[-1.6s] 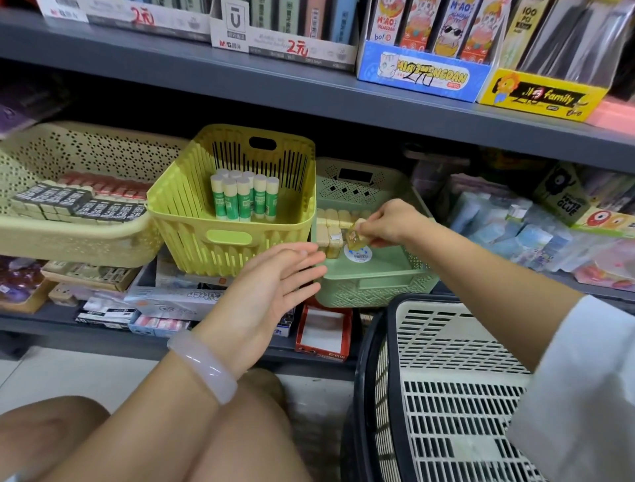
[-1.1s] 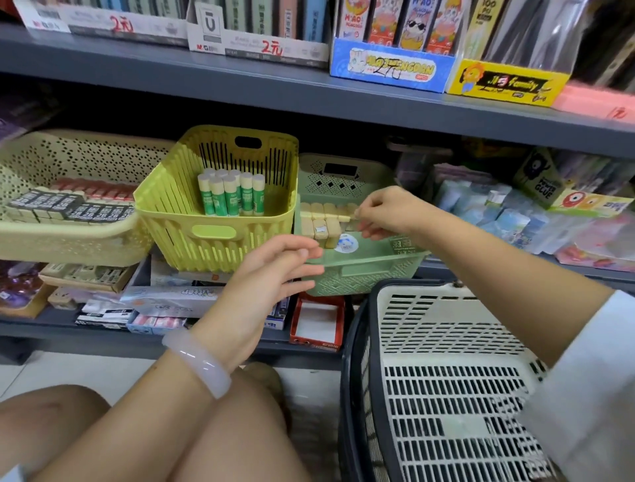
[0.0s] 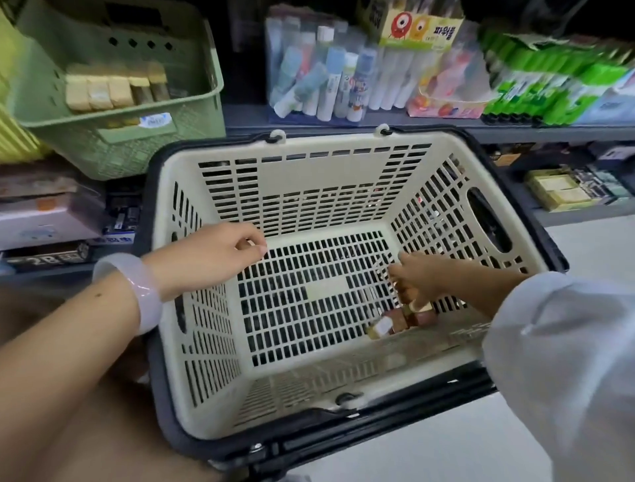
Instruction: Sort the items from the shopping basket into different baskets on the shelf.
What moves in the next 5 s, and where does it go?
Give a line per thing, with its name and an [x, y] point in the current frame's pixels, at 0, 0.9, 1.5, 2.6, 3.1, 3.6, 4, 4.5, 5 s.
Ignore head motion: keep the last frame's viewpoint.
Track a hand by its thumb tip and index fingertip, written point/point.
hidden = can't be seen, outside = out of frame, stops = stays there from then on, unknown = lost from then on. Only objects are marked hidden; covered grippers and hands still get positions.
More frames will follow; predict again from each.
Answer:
cream-capped small bottle: [141, 87] [141, 87] [141, 87] [153, 94] [192, 87] [187, 89] [182, 92] [139, 89] hidden
orange-capped small bottle: hidden hidden [174, 147] outside outside outside outside outside outside
orange-capped small bottle: hidden hidden [178, 171] outside outside outside outside outside outside
cream-capped small bottle: hidden [407, 301] [184, 200] outside outside outside outside outside outside
left hand: [269, 243]/[275, 249] [264, 241]/[272, 247] [163, 133]/[206, 144] outside outside outside outside outside/[4, 85] outside/[16, 85]
right hand: [413, 306]/[387, 270] [414, 301]/[380, 274] [179, 229]/[159, 129] [127, 66]/[158, 82] [172, 61]/[199, 47] [170, 65]/[166, 38] [167, 82]/[177, 62] [119, 63]/[117, 51] outside

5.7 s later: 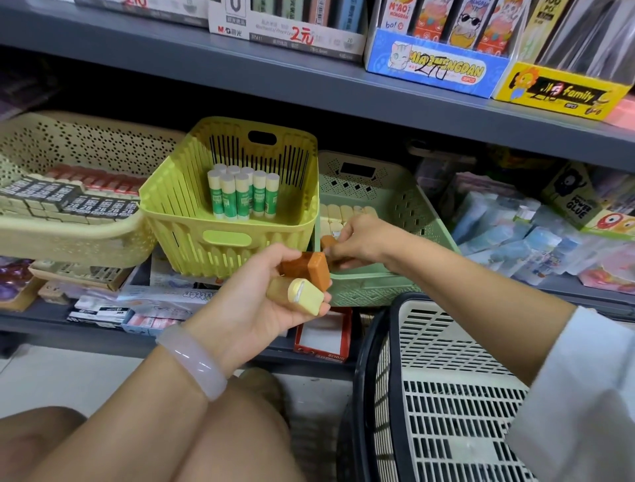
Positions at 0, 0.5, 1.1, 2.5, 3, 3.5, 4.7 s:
orange-capped small bottle: [309, 269] [330, 263] [355, 259] [340, 250] stops
cream-capped small bottle: [297, 294] [311, 300] [295, 300] [394, 205] [383, 217] stops
left hand: [306, 251]/[324, 266] [331, 263]/[341, 252] [303, 262]/[312, 272] [356, 281]/[370, 254] [351, 269]/[363, 253] [467, 332]/[481, 318] [469, 408]/[468, 405]
right hand: [320, 251]/[329, 254] [344, 234]/[348, 261] [340, 242]/[353, 245] [398, 199]/[409, 197] [389, 215]/[391, 211] [497, 257]/[481, 263] outside

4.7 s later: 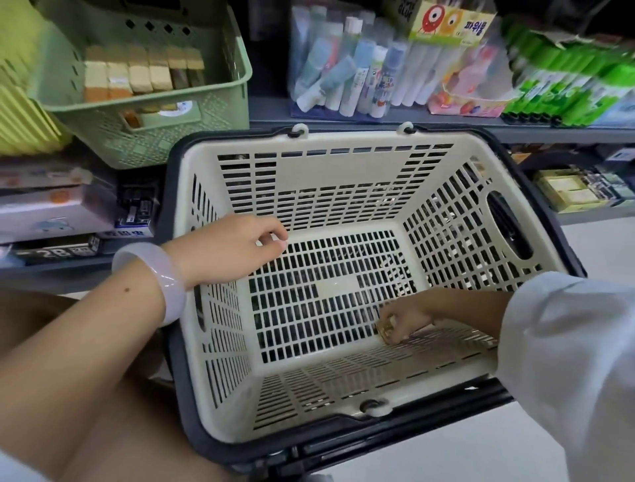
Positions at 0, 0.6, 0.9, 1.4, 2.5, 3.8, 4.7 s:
cream-capped small bottle: [387, 331] [246, 181] [28, 125] outside [92, 15] hidden hidden
brown-capped small bottle: hidden hidden outside outside outside outside [112, 86]
left hand: [287, 236]/[295, 236] [238, 149]/[271, 163] [133, 91]/[146, 95] [0, 48]/[25, 64] outside/[5, 29] outside outside/[7, 58]
right hand: [387, 342]/[375, 326] [247, 214]/[239, 187] [141, 191]/[95, 146] [107, 22]/[107, 44] [181, 56]/[202, 65] [27, 52]/[23, 53] [79, 27]/[83, 47]

